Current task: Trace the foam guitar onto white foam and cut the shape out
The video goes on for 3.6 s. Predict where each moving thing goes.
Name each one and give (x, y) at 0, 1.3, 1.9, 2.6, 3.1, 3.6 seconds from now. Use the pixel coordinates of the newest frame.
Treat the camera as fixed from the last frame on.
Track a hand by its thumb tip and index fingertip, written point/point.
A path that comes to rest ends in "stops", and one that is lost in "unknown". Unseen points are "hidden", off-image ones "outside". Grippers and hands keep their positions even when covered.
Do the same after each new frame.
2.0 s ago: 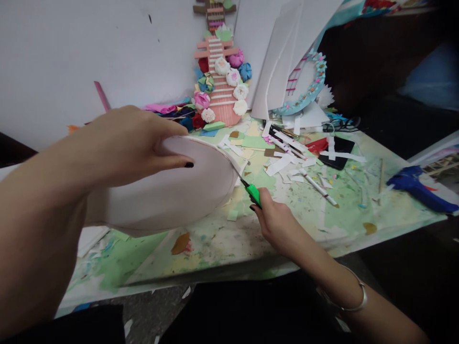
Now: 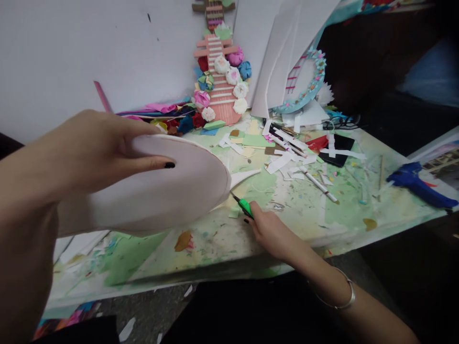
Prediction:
white oval foam piece: (149, 186) (175, 185) (175, 188) (186, 189) (189, 188) (192, 189)
green utility knife: (244, 205) (265, 148) (254, 180) (259, 176) (267, 183) (276, 191)
left hand: (164, 161)/(152, 133) (187, 155)/(189, 149) (202, 150)/(193, 149) (213, 149)/(211, 145) (215, 151)/(195, 159) (221, 153)/(186, 162)
right hand: (248, 219)/(247, 217) (261, 168)/(258, 150) (261, 203)/(257, 174) (266, 202)/(263, 173) (276, 208)/(272, 176) (283, 215)/(280, 185)

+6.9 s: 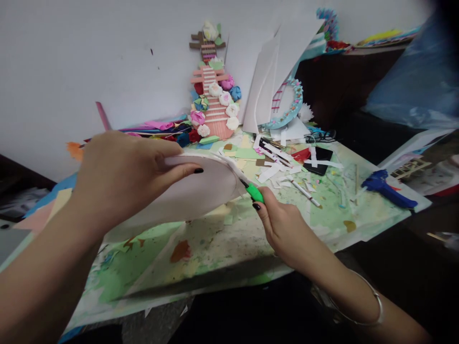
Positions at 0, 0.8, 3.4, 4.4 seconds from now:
white oval foam piece: (181, 193) (179, 193) hidden (88, 139)
green utility knife: (252, 192) (253, 193) (244, 189) (307, 83)
right hand: (257, 205)/(253, 198) (256, 205)/(252, 199) (246, 203)/(241, 181) (304, 116)/(300, 75)

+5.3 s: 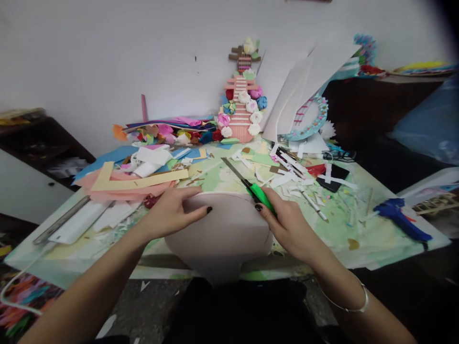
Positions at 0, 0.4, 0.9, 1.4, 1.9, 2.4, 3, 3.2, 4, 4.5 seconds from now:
white oval foam piece: (219, 232) (229, 230) (230, 235) stops
green utility knife: (258, 194) (274, 204) (261, 213) (258, 211) (261, 213) (262, 214) (265, 215) (265, 215) (269, 215) (271, 218)
left hand: (206, 207)/(200, 207) (232, 201)/(223, 207) (233, 206)/(231, 204) (236, 206)/(235, 204) (238, 207)/(235, 206) stops
right hand: (260, 205)/(252, 191) (275, 221)/(273, 199) (281, 231)/(265, 206) (283, 230)/(264, 205) (289, 232)/(266, 206) (292, 232)/(268, 208) (301, 237)/(271, 209) (303, 237)/(272, 210) (305, 237)/(274, 210) (304, 240)/(276, 213)

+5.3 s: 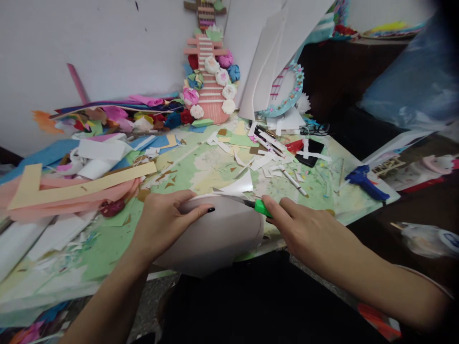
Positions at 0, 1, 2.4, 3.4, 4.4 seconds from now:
green utility knife: (259, 206) (263, 208) (268, 216) (271, 221) (272, 224)
right hand: (294, 224)/(263, 200) (283, 224)/(264, 205) (283, 232)/(268, 211) (285, 237)/(270, 218) (280, 238)/(270, 223)

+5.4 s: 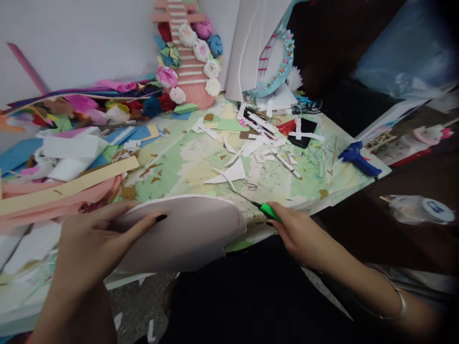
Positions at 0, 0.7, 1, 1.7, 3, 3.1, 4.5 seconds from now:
white oval foam piece: (179, 234) (167, 234) (158, 215) (168, 179) (186, 169) (186, 170) (193, 165)
green utility knife: (266, 209) (259, 200) (261, 178) (270, 104) (210, 150) (212, 149) (226, 143)
left hand: (151, 213)/(144, 211) (133, 207)/(126, 196) (71, 185)/(74, 180) (101, 186)/(104, 170) (171, 161)/(170, 169) (172, 161)/(170, 171) (182, 163)/(174, 176)
right hand: (273, 221)/(265, 212) (260, 212)/(258, 213) (261, 193)/(255, 188) (260, 122)/(260, 138) (208, 169)/(227, 147) (208, 168)/(228, 147) (220, 161)/(245, 143)

